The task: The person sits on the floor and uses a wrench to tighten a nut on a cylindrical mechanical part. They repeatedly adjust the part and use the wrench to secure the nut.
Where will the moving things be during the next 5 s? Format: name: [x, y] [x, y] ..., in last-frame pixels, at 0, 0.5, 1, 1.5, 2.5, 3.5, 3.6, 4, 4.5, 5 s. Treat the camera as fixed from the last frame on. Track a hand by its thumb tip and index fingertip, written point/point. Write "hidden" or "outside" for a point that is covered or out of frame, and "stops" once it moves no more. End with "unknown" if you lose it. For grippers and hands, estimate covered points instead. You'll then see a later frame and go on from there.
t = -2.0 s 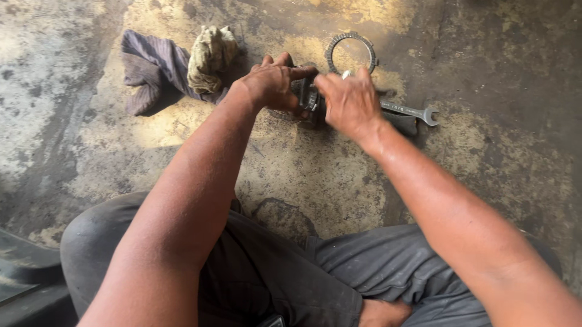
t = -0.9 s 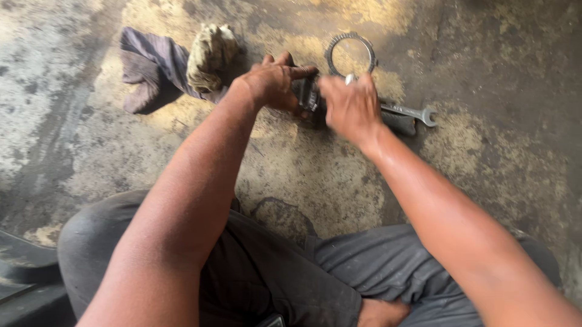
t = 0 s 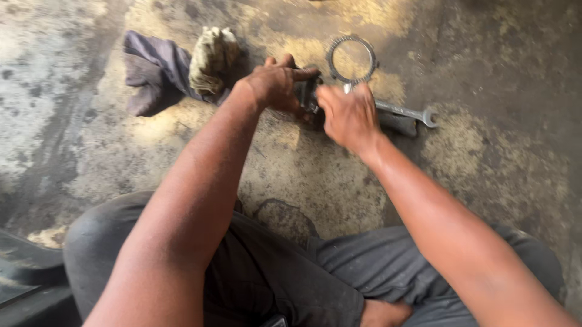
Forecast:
toothed clutch plate ring: [299, 95] [300, 97] [295, 84] [302, 93] [306, 97] [306, 92] stops
flat metal scraper blade: [347, 89] [346, 97] [344, 70] [353, 76] [361, 74] [363, 75] [352, 76] [353, 78] [351, 89] [340, 95]
left hand: [307, 126]/[315, 73] [313, 125]/[318, 70] [304, 120]/[312, 81] [311, 119]/[317, 69] [311, 122]/[317, 70] [313, 122]/[317, 65] [312, 121]/[317, 65] [314, 119]/[317, 63] [314, 121]/[318, 66] [319, 109]/[310, 61]
right hand: [323, 101]/[323, 104] [329, 97]/[322, 103] [323, 84]/[320, 83] [328, 90]/[328, 94] [330, 89]/[330, 89] [333, 84]/[329, 89] [329, 87]/[326, 89] [333, 91]/[328, 100] [329, 94]/[326, 101] [347, 97]/[345, 94]

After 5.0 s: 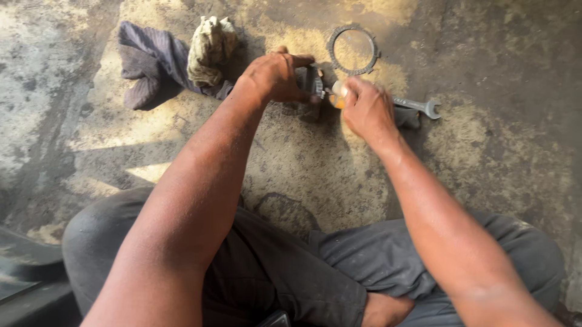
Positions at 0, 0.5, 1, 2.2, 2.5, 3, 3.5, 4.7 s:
toothed clutch plate ring: [304, 85] [295, 108] [319, 107] [309, 99] [315, 99] [313, 97] [314, 96] [319, 101]
flat metal scraper blade: [339, 89] [336, 96] [347, 74] [356, 73] [354, 76] [354, 75] [353, 75] [327, 72]
left hand: [318, 103]/[310, 54] [282, 83]/[268, 93] [296, 100]/[293, 98] [322, 117]/[303, 87] [312, 100]/[301, 103] [313, 96]/[300, 103] stops
right hand: [346, 92]/[344, 88] [321, 103]/[330, 99] [343, 76]/[348, 69] [326, 78]/[325, 64] [327, 78]/[326, 75] [329, 73]/[323, 73] [326, 79]/[321, 76] [328, 80]/[328, 70]

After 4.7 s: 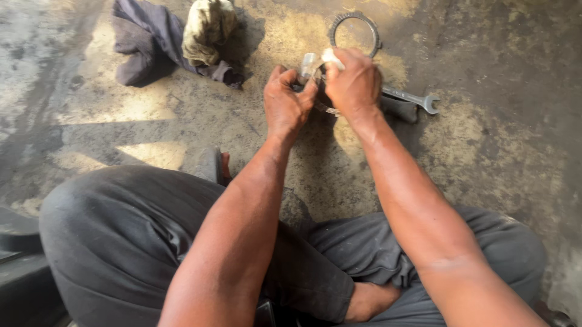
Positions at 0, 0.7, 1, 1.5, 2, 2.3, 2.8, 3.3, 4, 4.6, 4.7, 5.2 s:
toothed clutch plate ring: [323, 89] [319, 83] [318, 82] [324, 90] [308, 83] [308, 79] [296, 78] [299, 74] [300, 72] stops
flat metal scraper blade: [332, 59] [327, 58] [320, 64] [335, 64] [349, 101] [342, 114] [343, 79] [361, 61] [349, 70] [340, 57] [340, 58] [350, 50]
left hand: [315, 81]/[307, 90] [317, 80]/[304, 86] [316, 78]/[304, 88] [316, 82]/[305, 85] [289, 51]/[270, 44] [274, 64]/[255, 56] [302, 39]/[278, 30] [316, 54]/[289, 40] [313, 53]/[292, 43] [317, 46]/[292, 33] [318, 48]/[292, 35] [317, 48]/[297, 38]
right hand: [332, 68]/[333, 57] [325, 65]/[331, 51] [322, 68]/[326, 52] [333, 69]/[341, 56] [338, 83]/[343, 74] [337, 83]/[343, 78] [344, 84]/[342, 71] [329, 66]/[327, 71] [336, 71]/[334, 78] [327, 64]/[324, 67] [327, 64]/[322, 68] [325, 69]/[325, 74]

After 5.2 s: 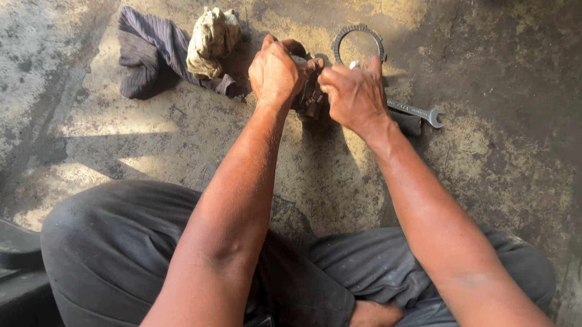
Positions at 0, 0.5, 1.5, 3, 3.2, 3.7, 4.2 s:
toothed clutch plate ring: [306, 85] [306, 88] [297, 94] [299, 100] stops
flat metal scraper blade: [352, 67] [353, 77] [360, 128] [329, 91] [333, 90] [330, 90] [338, 84]
left hand: [320, 65]/[299, 55] [321, 64]/[300, 54] [301, 60]/[270, 64] [306, 66]/[295, 69] [307, 68]/[293, 71] [307, 66]/[290, 67] [298, 63]/[281, 65]
right hand: [327, 85]/[327, 90] [329, 89]/[324, 93] [355, 105]/[364, 86] [341, 109]/[342, 106] [337, 101]/[339, 97] [335, 101]/[336, 100] [348, 88]/[344, 77]

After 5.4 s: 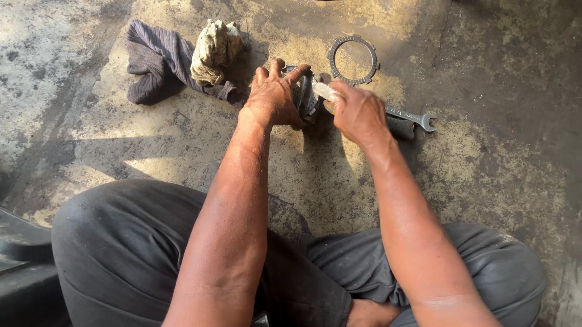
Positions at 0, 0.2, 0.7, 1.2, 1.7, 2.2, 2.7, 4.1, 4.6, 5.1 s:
flat metal scraper blade: [327, 93] [323, 92] [353, 97] [350, 96] [351, 83] [352, 79] [329, 87] [348, 84] [346, 72] [349, 76]
left hand: [303, 132]/[308, 64] [321, 117]/[307, 62] [318, 121]/[308, 66] stops
right hand: [339, 95]/[335, 86] [333, 97]/[330, 88] [333, 104]/[334, 107] [330, 104]/[332, 110] [326, 90]/[328, 93] [329, 87]/[332, 94] [340, 89]/[334, 85] [328, 88]/[321, 93] [327, 86]/[320, 94] [332, 87]/[324, 86]

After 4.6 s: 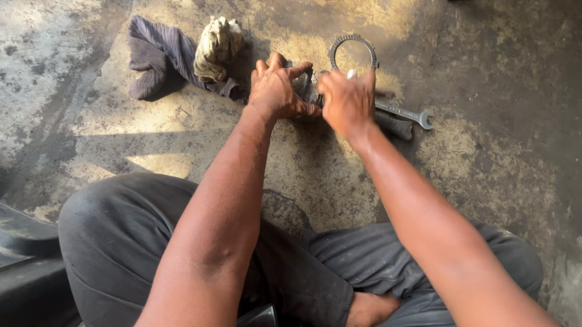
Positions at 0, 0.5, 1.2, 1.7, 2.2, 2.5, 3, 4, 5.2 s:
toothed clutch plate ring: [301, 87] [305, 91] [307, 89] [306, 93] [312, 98] [307, 100] [310, 95] stops
flat metal scraper blade: [350, 74] [354, 78] [359, 140] [365, 137] stops
silver open-end wrench: [394, 110] [394, 110] [394, 110] [386, 109] [400, 94] [388, 100] [362, 110] [348, 109] [357, 101]
right hand: [330, 88]/[323, 96] [335, 88]/[328, 88] [351, 135]/[350, 128] [411, 111]/[404, 98] [415, 115]/[419, 111] [404, 123]/[401, 111] [370, 129]/[372, 106] [356, 129]/[359, 105] [362, 124]/[367, 102]

